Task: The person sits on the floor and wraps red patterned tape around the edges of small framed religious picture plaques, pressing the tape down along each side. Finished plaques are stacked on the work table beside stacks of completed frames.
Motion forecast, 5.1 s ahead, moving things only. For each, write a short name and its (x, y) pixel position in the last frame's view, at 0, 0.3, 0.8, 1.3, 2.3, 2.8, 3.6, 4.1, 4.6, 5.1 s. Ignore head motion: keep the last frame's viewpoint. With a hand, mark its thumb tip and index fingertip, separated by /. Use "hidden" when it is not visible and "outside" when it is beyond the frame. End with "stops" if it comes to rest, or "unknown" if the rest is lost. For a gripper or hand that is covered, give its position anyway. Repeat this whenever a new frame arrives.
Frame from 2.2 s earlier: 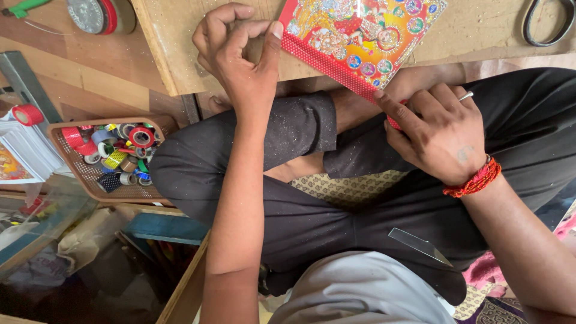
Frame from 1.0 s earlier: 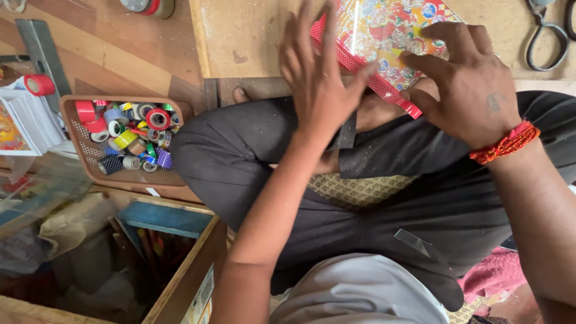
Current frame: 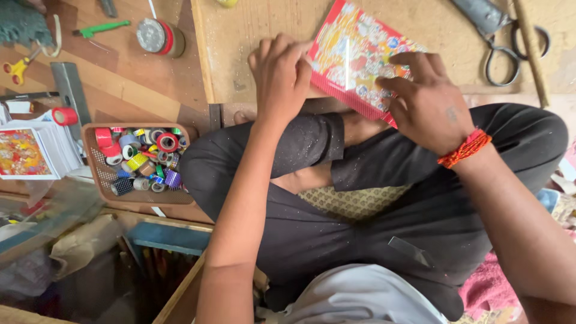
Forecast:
religious picture plaque with red edging: (364, 59) (357, 81) (357, 78) (355, 80) (360, 83) (429, 104) (419, 177) (383, 182) (365, 178) (397, 191)
red polka-dot tape roll: hidden hidden hidden hidden (415, 129) (438, 141) (501, 137) (365, 147) (323, 165) (321, 148)
left hand: (304, 60)/(311, 43) (314, 104)/(306, 83) (322, 112)/(319, 84) (301, 110)/(315, 87) (310, 104)/(318, 91) unknown
right hand: (392, 100)/(379, 83) (383, 116)/(380, 97) (381, 120)/(381, 96) (379, 122)/(374, 92) (326, 150)/(326, 125) (440, 120)/(414, 113) (444, 190)/(454, 174) (394, 203)/(405, 185) (380, 188)/(389, 167) (370, 207)/(384, 183)

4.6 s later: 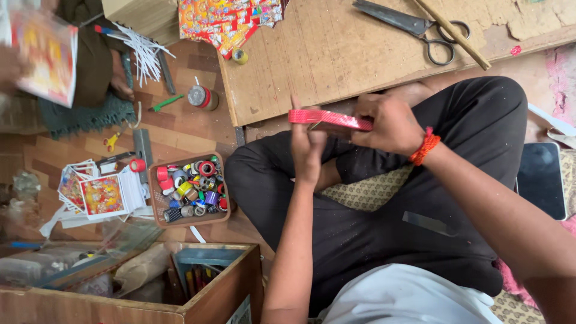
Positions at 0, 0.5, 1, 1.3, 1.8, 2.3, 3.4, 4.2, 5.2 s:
religious picture plaque with red edging: (337, 126) (360, 125) (357, 126) (368, 128) (366, 124) (368, 131) (360, 163) (361, 164) (373, 165)
red polka-dot tape roll: (302, 117) (304, 115) (307, 116) (310, 118) (310, 114) (306, 118) (298, 145) (312, 140) (268, 141)
left hand: (318, 132)/(291, 100) (342, 127)/(295, 97) (347, 126)/(299, 98) (352, 129)/(302, 98) (352, 126)/(302, 95) (346, 130)/(294, 100) (331, 164)/(297, 124) (364, 172)/(303, 109) (314, 143)/(261, 106)
right hand: (355, 137)/(357, 120) (339, 136)/(336, 106) (393, 136)/(387, 110) (356, 132)/(351, 109) (349, 122)/(341, 107) (403, 133)/(404, 122) (413, 168)/(421, 160) (384, 184)/(387, 152) (379, 170)/(389, 153)

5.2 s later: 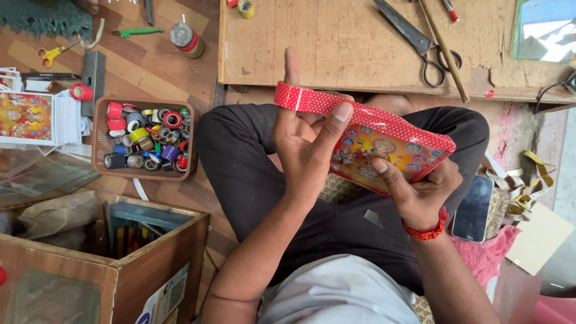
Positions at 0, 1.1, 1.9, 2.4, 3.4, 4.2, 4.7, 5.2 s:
religious picture plaque with red edging: (383, 151) (377, 156) (375, 165) (328, 185) (315, 202) (334, 178) (370, 130) (373, 137)
red polka-dot tape roll: (289, 96) (281, 87) (281, 105) (281, 134) (281, 155) (280, 139) (319, 95) (319, 100)
left hand: (344, 110)/(289, 57) (330, 120)/(284, 47) (336, 120)/(289, 66) (318, 142)/(285, 101) (311, 165)/(284, 129) (326, 157)/(276, 107) (361, 104)/(316, 68) (362, 110)/(317, 71)
right hand: (379, 160)/(392, 146) (372, 166)/(388, 150) (371, 171)/(389, 155) (330, 195)/(337, 175) (347, 200)/(331, 162) (349, 179)/(359, 133) (384, 133)/(387, 106) (425, 175)/(420, 153)

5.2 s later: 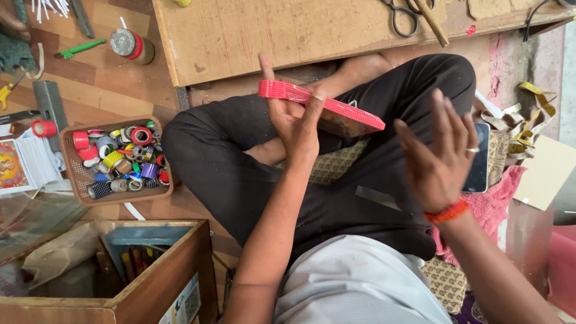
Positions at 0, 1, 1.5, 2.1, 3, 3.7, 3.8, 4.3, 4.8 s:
religious picture plaque with red edging: (340, 117) (353, 127) (362, 125) (352, 125) (360, 120) (351, 126) (350, 128) (352, 137) (356, 135)
red polka-dot tape roll: (273, 90) (296, 113) (295, 108) (288, 107) (291, 105) (282, 113) (283, 117) (295, 121) (306, 122)
narrow clear glass strip: (376, 197) (429, 107) (439, 111) (424, 114) (383, 207) stops
left hand: (321, 91)/(263, 57) (352, 122)/(288, 76) (351, 117)/(288, 71) (344, 116)/(280, 73) (349, 108)/(283, 69) (337, 115)/(272, 77) (334, 116)/(271, 80) (347, 133)/(287, 85) (358, 143)/(297, 84)
right hand: (406, 145)/(395, 124) (393, 121)/(412, 121) (401, 116)/(421, 115) (393, 122)/(413, 122) (397, 166)/(404, 143) (371, 142)/(382, 129) (371, 142)/(388, 133) (364, 141)/(366, 131) (361, 144)/(352, 127)

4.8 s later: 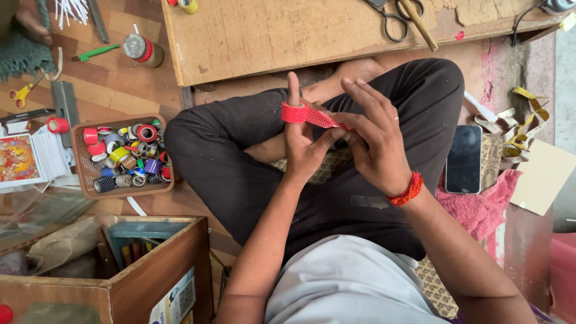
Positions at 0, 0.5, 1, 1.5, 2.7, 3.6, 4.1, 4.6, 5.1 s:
religious picture plaque with red edging: (340, 124) (344, 118) (352, 122) (353, 129) (274, 161) (275, 169) stops
red polka-dot tape roll: (294, 112) (289, 111) (296, 119) (296, 120) (271, 116) (199, 151) stops
left hand: (342, 131)/(288, 78) (337, 123)/(282, 76) (348, 129)/(291, 84) (344, 137)/(293, 85) (316, 154)/(281, 86) (226, 149)/(196, 129) (228, 149)/(197, 129) stops
right hand: (346, 133)/(335, 114) (345, 124)/(362, 111) (359, 131)/(377, 119) (358, 143)/(374, 117) (315, 167)/(320, 155) (312, 176)/(318, 169) (313, 177)/(318, 169) (314, 178)/(319, 170) (313, 182)/(314, 171)

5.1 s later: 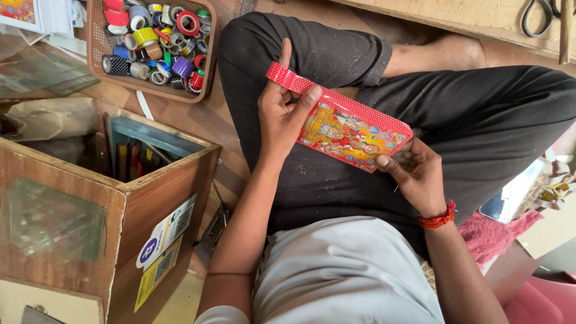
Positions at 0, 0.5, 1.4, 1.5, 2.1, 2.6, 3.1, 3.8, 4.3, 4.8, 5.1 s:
religious picture plaque with red edging: (353, 132) (358, 136) (359, 140) (359, 139) (406, 50) (403, 58) (400, 52) (400, 50) (410, 63) (456, 52) (435, 39)
red polka-dot tape roll: (280, 74) (291, 80) (302, 72) (299, 72) outside outside outside (331, 2) (345, 1) outside outside
left hand: (318, 88)/(286, 44) (326, 88)/(298, 48) (328, 79)/(305, 42) (320, 77)/(301, 41) (396, 4)/outside (375, 4)/outside (380, 15)/outside (374, 28)/outside (394, 38)/outside (483, 37)/outside outside
right hand: (382, 158)/(385, 147) (409, 142)/(401, 136) (341, 106)/(339, 81) (330, 98)/(334, 82) (416, 28)/(425, 31) (381, 57)/(394, 3) (405, 87)/(427, 40) (383, 33)/outside (452, 91)/(461, 83) (445, 73)/(454, 63) (445, 64)/(457, 46)

